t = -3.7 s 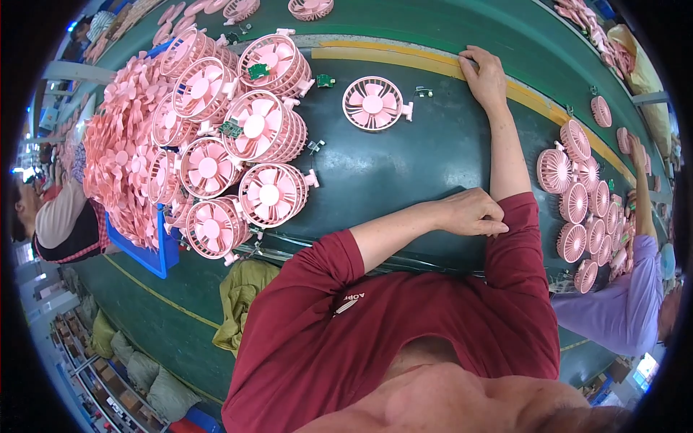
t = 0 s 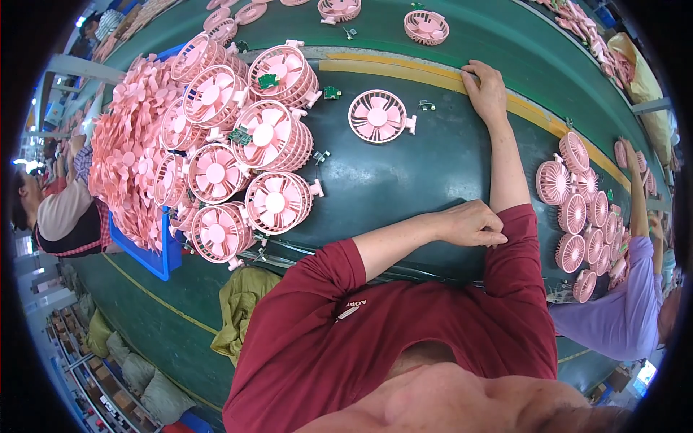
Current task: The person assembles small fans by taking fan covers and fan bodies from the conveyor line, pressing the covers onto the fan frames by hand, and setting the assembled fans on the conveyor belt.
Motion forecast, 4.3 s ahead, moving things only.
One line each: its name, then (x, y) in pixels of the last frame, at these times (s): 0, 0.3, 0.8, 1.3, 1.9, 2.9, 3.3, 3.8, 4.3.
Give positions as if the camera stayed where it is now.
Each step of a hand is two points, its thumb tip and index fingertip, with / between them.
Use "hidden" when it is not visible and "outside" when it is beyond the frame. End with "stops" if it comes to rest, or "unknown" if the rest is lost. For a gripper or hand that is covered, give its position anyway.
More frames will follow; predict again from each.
pink fan body: (427, 27) (427, 27) (427, 27) (433, 15) (364, 13) (360, 71) stops
pink fan body: (339, 8) (339, 8) (339, 8) (339, 8) (354, 27) (355, 93) (355, 93) hidden hidden
round pink fan cover: hidden hidden outside outside outside outside outside (409, 35) (429, 85)
left hand: (502, 242)/(486, 242) (502, 242)/(486, 242) (504, 239)/(487, 241) (497, 236)/(493, 237) (495, 235)/(499, 231) (489, 241)/(491, 231) (410, 130)/(404, 111) (377, 90)/(352, 64) (347, 68)/(340, 56)
right hand: (464, 74)/(466, 68) (464, 73)/(466, 68) (462, 73)/(472, 55) (439, 31)/(452, 14) (396, 33)/(397, 24) (403, 32)/(403, 21) (370, 12)/outside (424, 30)/(434, 32) (428, 90)/(430, 56)

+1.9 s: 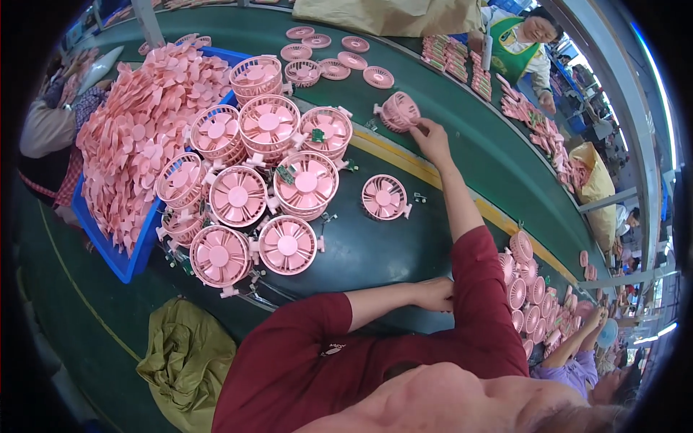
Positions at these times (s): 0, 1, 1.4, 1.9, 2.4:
pink fan body: (403, 109) (383, 156) stops
pink fan body: (394, 119) (374, 172) (374, 172) hidden hidden
round pink fan cover: (378, 77) (378, 77) (400, 90) (428, 140) (430, 182)
left hand: (450, 308)/(452, 306) (445, 312)/(447, 305) (412, 215)/(412, 200) (388, 176)/(380, 148) (366, 147)/(363, 134)
right hand: (408, 130)/(411, 122) (419, 133)/(420, 123) (390, 102)/(400, 88) (431, 134)/(436, 137) (417, 184)/(428, 156)

